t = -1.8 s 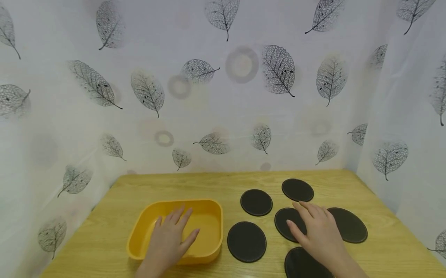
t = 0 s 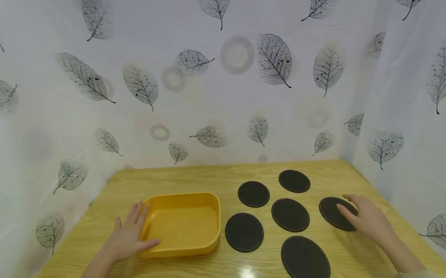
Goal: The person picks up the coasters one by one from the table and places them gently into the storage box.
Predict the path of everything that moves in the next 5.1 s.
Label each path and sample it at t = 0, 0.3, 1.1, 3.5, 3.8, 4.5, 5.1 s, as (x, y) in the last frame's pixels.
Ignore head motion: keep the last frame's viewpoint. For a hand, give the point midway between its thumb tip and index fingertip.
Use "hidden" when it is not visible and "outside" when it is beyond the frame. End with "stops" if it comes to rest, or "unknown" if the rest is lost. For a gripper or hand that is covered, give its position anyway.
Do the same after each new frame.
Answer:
round black coaster: (340, 213) (340, 213) (340, 213) (324, 202) (297, 200) (239, 196) (209, 201)

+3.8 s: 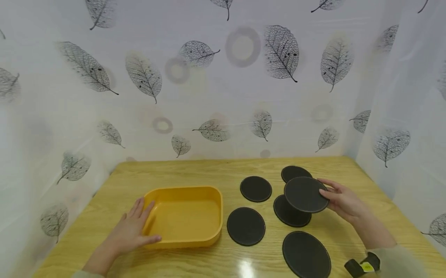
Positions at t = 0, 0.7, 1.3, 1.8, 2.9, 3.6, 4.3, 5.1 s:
round black coaster: (301, 196) (243, 191) (213, 195) (190, 201) (182, 212) (188, 219) stops

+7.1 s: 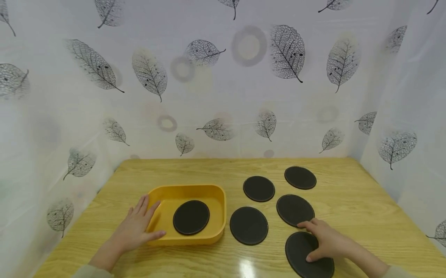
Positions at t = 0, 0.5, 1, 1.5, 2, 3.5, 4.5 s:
round black coaster: (309, 256) (309, 256) (309, 255) (311, 257) (313, 256) (302, 213) (263, 203)
right hand: (301, 243) (301, 246) (302, 248) (304, 250) (306, 247) (312, 203) (272, 194)

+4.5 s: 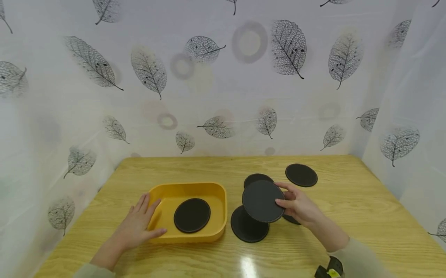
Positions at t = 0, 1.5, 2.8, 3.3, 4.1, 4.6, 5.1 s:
round black coaster: (264, 202) (200, 201) (187, 212) stops
right hand: (273, 192) (210, 190) (213, 193) (240, 193) (277, 190) (283, 185) (291, 178)

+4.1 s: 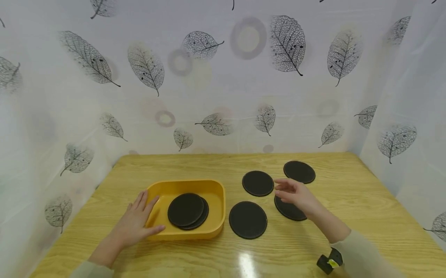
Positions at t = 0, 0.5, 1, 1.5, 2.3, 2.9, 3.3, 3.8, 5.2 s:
right hand: (275, 187) (281, 183) (289, 176) (290, 179) (290, 193) (289, 200) (292, 203) (293, 196) (301, 191)

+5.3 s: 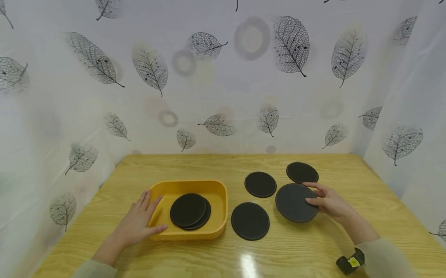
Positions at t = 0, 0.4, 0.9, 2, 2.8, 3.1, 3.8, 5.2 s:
round black coaster: (297, 202) (286, 198) (261, 193) (208, 194) (193, 195) (193, 195) (191, 199) (187, 209)
right hand: (303, 192) (293, 189) (270, 184) (217, 183) (201, 183) (201, 183) (198, 186) (235, 190)

